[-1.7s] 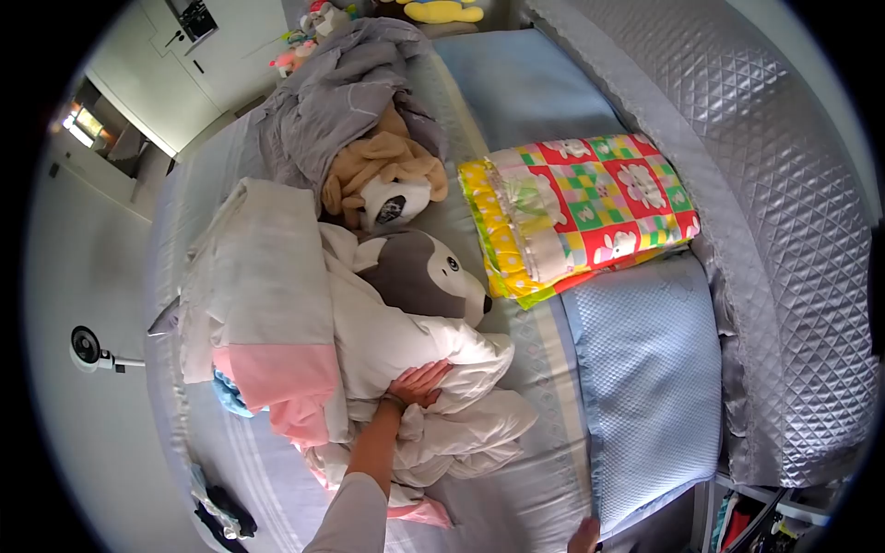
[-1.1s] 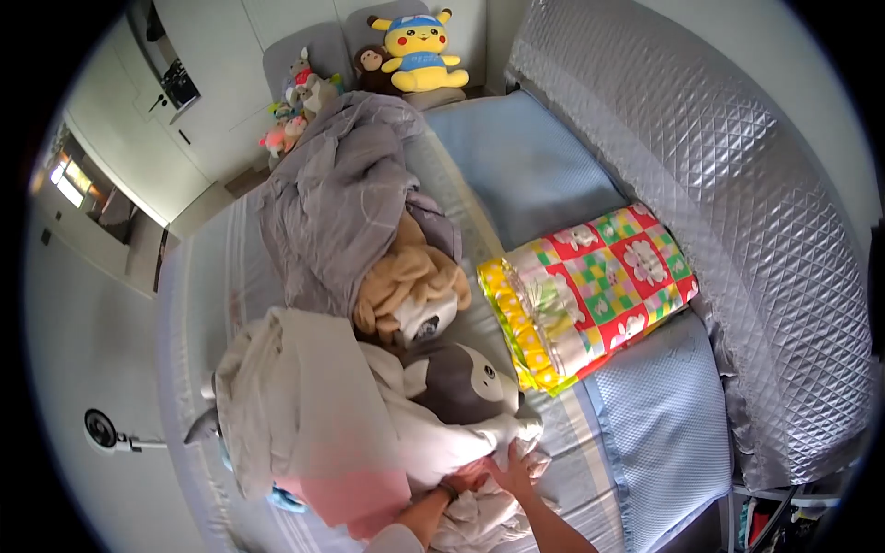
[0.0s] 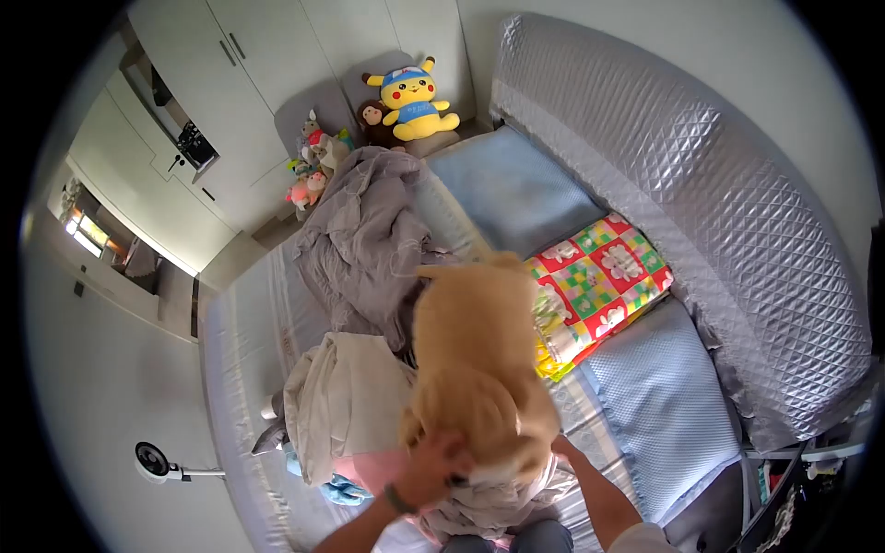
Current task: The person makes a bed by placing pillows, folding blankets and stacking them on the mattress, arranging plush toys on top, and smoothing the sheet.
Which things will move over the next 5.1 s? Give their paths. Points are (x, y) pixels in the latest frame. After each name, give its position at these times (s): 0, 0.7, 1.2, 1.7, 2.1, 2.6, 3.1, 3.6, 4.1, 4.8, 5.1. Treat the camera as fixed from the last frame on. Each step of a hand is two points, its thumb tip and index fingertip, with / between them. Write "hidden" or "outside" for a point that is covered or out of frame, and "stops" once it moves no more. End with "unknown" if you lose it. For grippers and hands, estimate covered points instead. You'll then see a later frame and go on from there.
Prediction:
tan bulldog plush: (478, 371) (608, 436) (593, 281) stops
white and pink blanket: (362, 422) (362, 422) (362, 422) (362, 422) (362, 422) (375, 440) (396, 485) (397, 535) (414, 535) (456, 472) (456, 472)
gray husky plush in blue clothes: (277, 419) (277, 419) (277, 419) (277, 419) (277, 419) (277, 419) (277, 419) (277, 419) (277, 419) (336, 494) (340, 488)
left hand: (453, 477)/(468, 469) (563, 526)/(581, 520) (441, 451)/(436, 396) (436, 445)/(435, 395) (435, 444)/(436, 393) (428, 446)/(426, 426) outside outside outside (305, 548)/(323, 535) (322, 532)/(343, 513)
right hand: (535, 438)/(535, 429) (631, 461)/(615, 454) (604, 313)/(608, 312) (620, 308)/(634, 314) (563, 303)/(571, 280) (546, 436)/(568, 417) (522, 473)/(521, 471) outside (511, 416)/(513, 418) outside (422, 532)/(403, 518)

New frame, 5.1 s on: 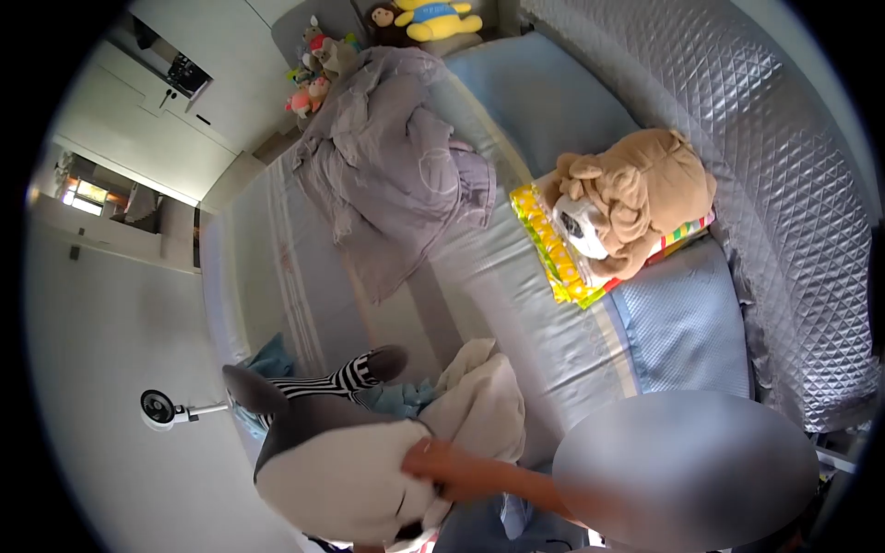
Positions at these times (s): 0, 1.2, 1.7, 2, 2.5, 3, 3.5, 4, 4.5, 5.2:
gray husky plush in blue clothes: (339, 435) (395, 300) stops
gray-purple blanket: (391, 163) (391, 163) (392, 144) (392, 140) (315, 161) (294, 300) (316, 277) (242, 316) (288, 271) (288, 271)
small beige plush toy: hidden hidden hidden hidden hidden hidden hidden (356, 225) (354, 227) (555, 332)
left hand: (321, 483)/(344, 459) (480, 215)/(462, 188) (453, 200)/(427, 200) (464, 178)/(449, 172) (149, 215)/(148, 212) (182, 512)/(182, 512) (327, 333)/(295, 309) (137, 304)/(119, 324) (370, 237)/(369, 235) (550, 363)/(551, 356)
right hand: (433, 489)/(411, 474) (563, 320)/(609, 302) stops

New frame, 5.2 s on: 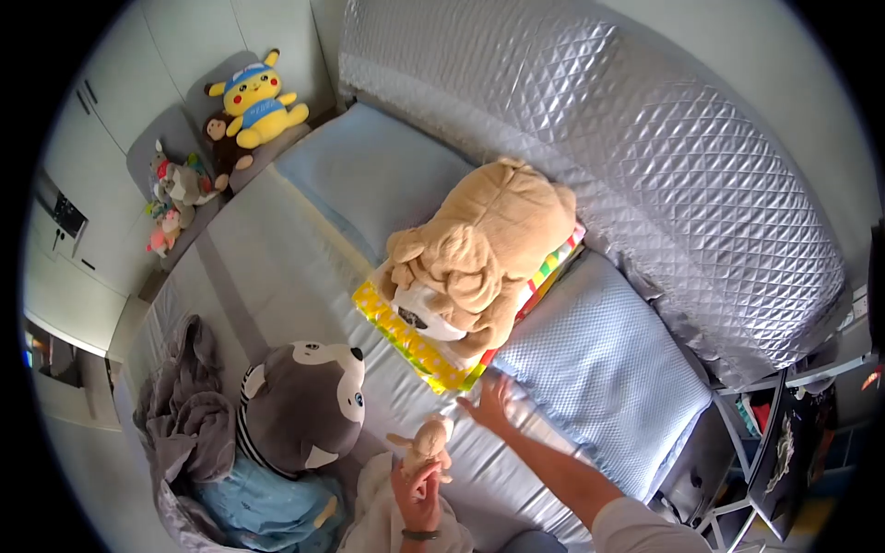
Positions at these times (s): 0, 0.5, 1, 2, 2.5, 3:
small beige plush toy: (426, 445) (586, 310) (556, 153) hidden hidden hidden
left hand: (438, 474)/(435, 467) (487, 427)/(481, 397) (470, 438)/(465, 409) (468, 437)/(464, 407) (469, 444)/(465, 418) outside/(411, 546)
right hand: (454, 404)/(487, 372) (573, 337)/(590, 306) (564, 168)/(570, 145) (530, 491)/(547, 461) (531, 489)/(547, 463) (509, 480)/(520, 465)

